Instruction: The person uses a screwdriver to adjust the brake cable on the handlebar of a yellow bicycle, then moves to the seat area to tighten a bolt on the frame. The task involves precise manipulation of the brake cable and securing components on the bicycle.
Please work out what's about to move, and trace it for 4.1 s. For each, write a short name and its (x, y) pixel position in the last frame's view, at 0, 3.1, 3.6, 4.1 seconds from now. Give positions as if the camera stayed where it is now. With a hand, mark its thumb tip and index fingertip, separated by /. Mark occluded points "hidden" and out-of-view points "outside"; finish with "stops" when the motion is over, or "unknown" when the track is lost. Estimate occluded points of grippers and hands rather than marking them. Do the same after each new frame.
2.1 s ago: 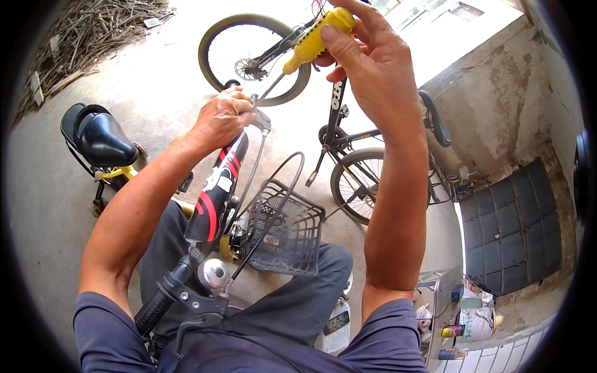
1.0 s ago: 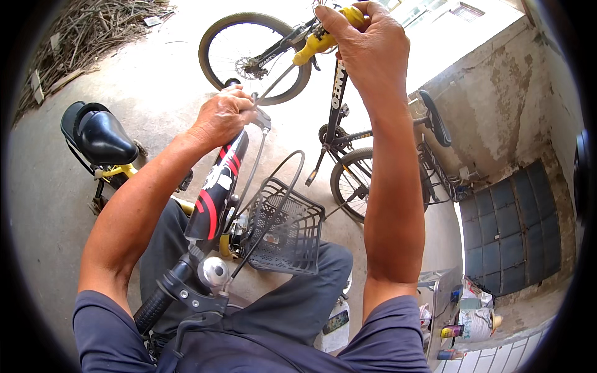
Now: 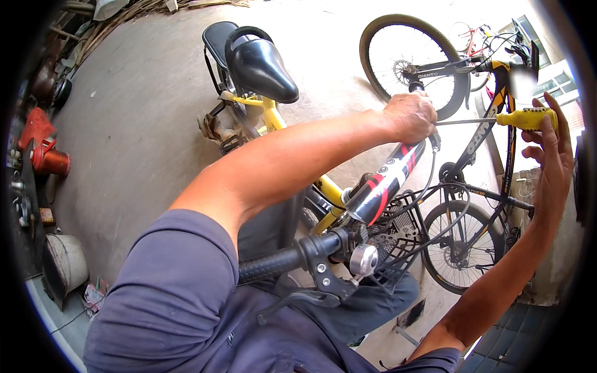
yellow-handled screwdriver: (508, 119) hidden hidden (456, 137)
small yellow bicycle with basket: (326, 186) (322, 168) (313, 168) (314, 179)
left hand: (432, 129)/(426, 129) (421, 113)/(415, 111) stops

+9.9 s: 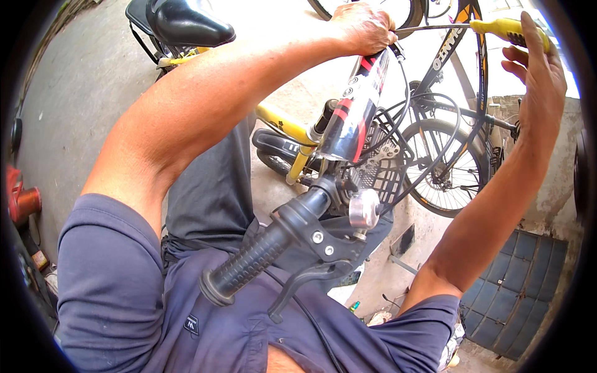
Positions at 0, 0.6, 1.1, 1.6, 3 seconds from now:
yellow-handled screwdriver: (483, 26) (476, 18) (484, 30) (497, 37) (475, 24)
left hand: (390, 38)/(377, 37) (388, 37)/(375, 36) (377, 39)/(376, 36) (377, 37)/(373, 34) (385, 38)/(375, 34)
right hand: (518, 25)/(521, 27) (524, 17)/(518, 9) (532, 43)/(526, 37) (528, 30)/(522, 29) (520, 13)/(518, 24)

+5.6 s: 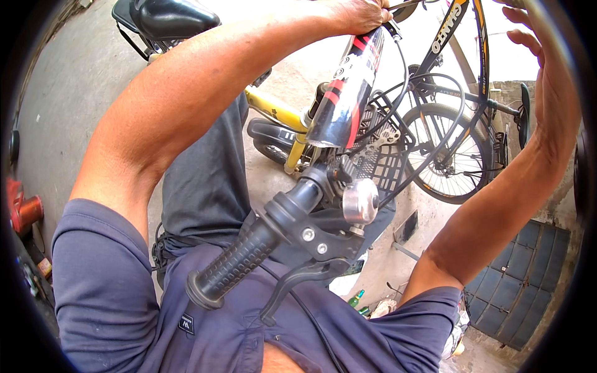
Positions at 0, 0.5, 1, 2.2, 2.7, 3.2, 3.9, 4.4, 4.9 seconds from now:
yellow-handled screwdriver: (410, 4) (464, 1) (505, 6) hidden (485, 4) hidden hidden hidden hidden

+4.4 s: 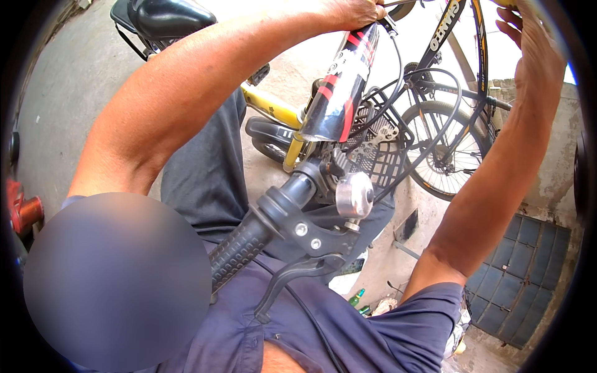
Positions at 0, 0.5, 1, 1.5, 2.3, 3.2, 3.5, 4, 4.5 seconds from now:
yellow-handled screwdriver: hidden hidden (398, 174) (408, 192) (394, 211) (421, 148) (432, 111) (411, 159) (384, 188)
small yellow bicycle with basket: (272, 104) (270, 101) (266, 99) (260, 96) (241, 80) (270, 78) (262, 58) (268, 57) (273, 53)
left hand: (378, 11)/(367, 13) (379, 9)/(372, 11) (378, 9)/(372, 9) (377, 7)/(371, 6) (254, 110)/(259, 99) (269, 99)/(268, 93) (285, 68)/(282, 62) (241, 9)/(242, 2) outside/(138, 6)

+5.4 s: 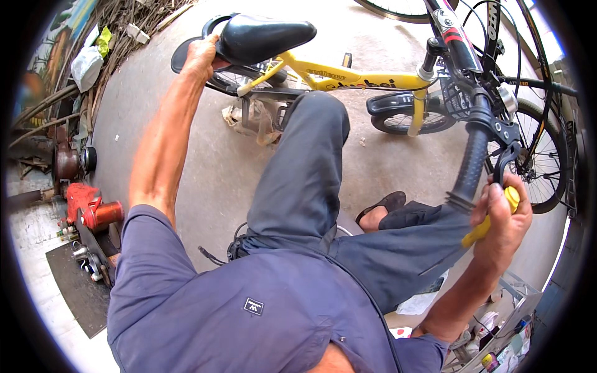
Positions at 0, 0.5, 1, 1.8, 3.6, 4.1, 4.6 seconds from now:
yellow-handled screwdriver: (476, 233) (507, 227) (513, 227) (514, 194) (476, 204) (385, 110) (375, 133)
grey-purple plastic stool: (347, 224) (347, 224) (347, 224) (347, 224) (347, 224) (314, 221) (289, 242)
left hand: (219, 31)/(223, 39) (208, 59)/(216, 66) (211, 67)/(211, 76) (241, 48)/(233, 33) (302, 173)/(303, 152) (310, 252)/(312, 225) (245, 266)/(245, 261)
right hand: (493, 182)/(493, 174) (533, 181)/(529, 166) (544, 186)/(544, 171) (542, 149)/(541, 135) (520, 181)/(521, 179) (390, 61)/(396, 62) (397, 87)/(399, 83)

